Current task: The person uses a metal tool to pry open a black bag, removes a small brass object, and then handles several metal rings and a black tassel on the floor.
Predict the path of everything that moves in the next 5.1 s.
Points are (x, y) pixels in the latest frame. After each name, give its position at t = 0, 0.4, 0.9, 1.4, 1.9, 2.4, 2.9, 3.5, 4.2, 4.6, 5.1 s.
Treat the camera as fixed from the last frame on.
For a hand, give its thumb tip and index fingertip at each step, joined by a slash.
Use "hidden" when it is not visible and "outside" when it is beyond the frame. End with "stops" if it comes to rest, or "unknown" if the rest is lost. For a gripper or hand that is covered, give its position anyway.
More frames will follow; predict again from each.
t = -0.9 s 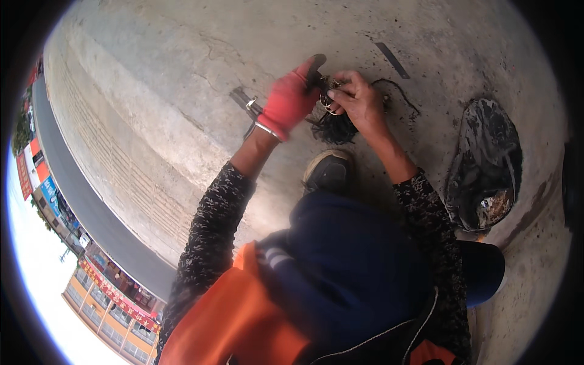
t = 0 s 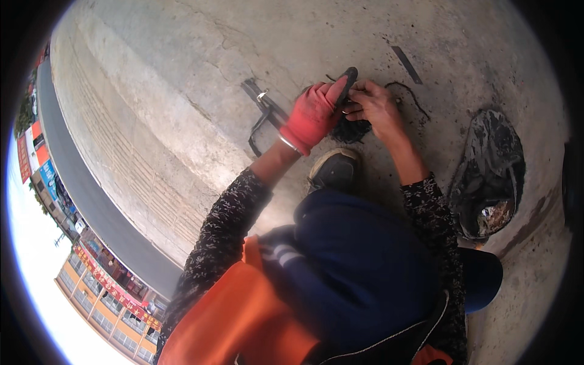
black tassel with metal rings and strap: (349, 123) (351, 113) (353, 111) (373, 105) (380, 99) (366, 88) (351, 92) (352, 82) (355, 82) (354, 93) (336, 100)
metal tool with black strap pieces: (264, 106) (264, 106) (264, 106) (264, 106) (264, 106) (264, 106) (264, 106) (264, 106) (302, 103) (338, 76) (357, 79)
left hand: (338, 108)/(350, 75) (332, 100)/(333, 66) (321, 74)/(331, 70) (323, 28)/(343, 26) (385, 55)/(373, 64) (337, 44)/(349, 43) (349, 42)/(346, 11) (285, 77)/(288, 65) (296, 90)/(290, 74) (330, 87)/(334, 72) (330, 62)/(351, 75)
right hand: (349, 88)/(347, 91) (360, 72)/(360, 69) (391, 90)/(390, 83) (405, 53)/(403, 50) (433, 17)/(412, 9) (377, 46)/(366, 43) (367, 30)/(356, 46) (422, 51)/(418, 51) (322, 81)/(334, 51) (327, 94)/(337, 79) (383, 95)/(388, 98)

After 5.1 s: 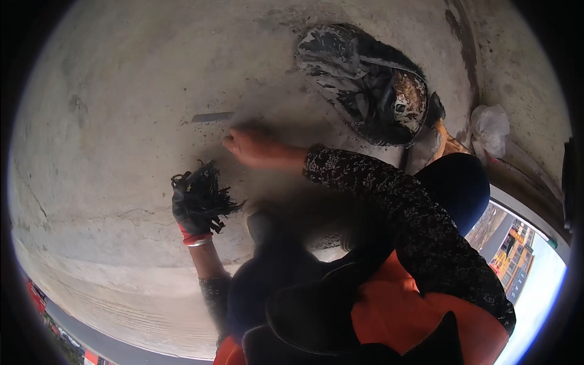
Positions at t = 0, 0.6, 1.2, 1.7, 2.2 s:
black tassel with metal rings and strap: (204, 194) (211, 189) (217, 174) (205, 161) (223, 214)
metal tool with black strap pieces: (187, 184) (199, 169) (212, 143) (207, 123) (241, 130)
flat dark strip: (213, 117) (213, 117) (201, 119) hidden hidden
worn black bag: (365, 84) (365, 84) (365, 84) (365, 84) (376, 80)
left hand: (175, 182)/(194, 169) (178, 176)/(191, 170) (193, 151)/(208, 141) (168, 127)/(186, 120) (162, 144)/(205, 130)
right hand: (226, 151)/(233, 145) (226, 117)/(222, 108) (219, 122)/(219, 120) (297, 97)/(285, 60) (419, 74)/(419, 64)

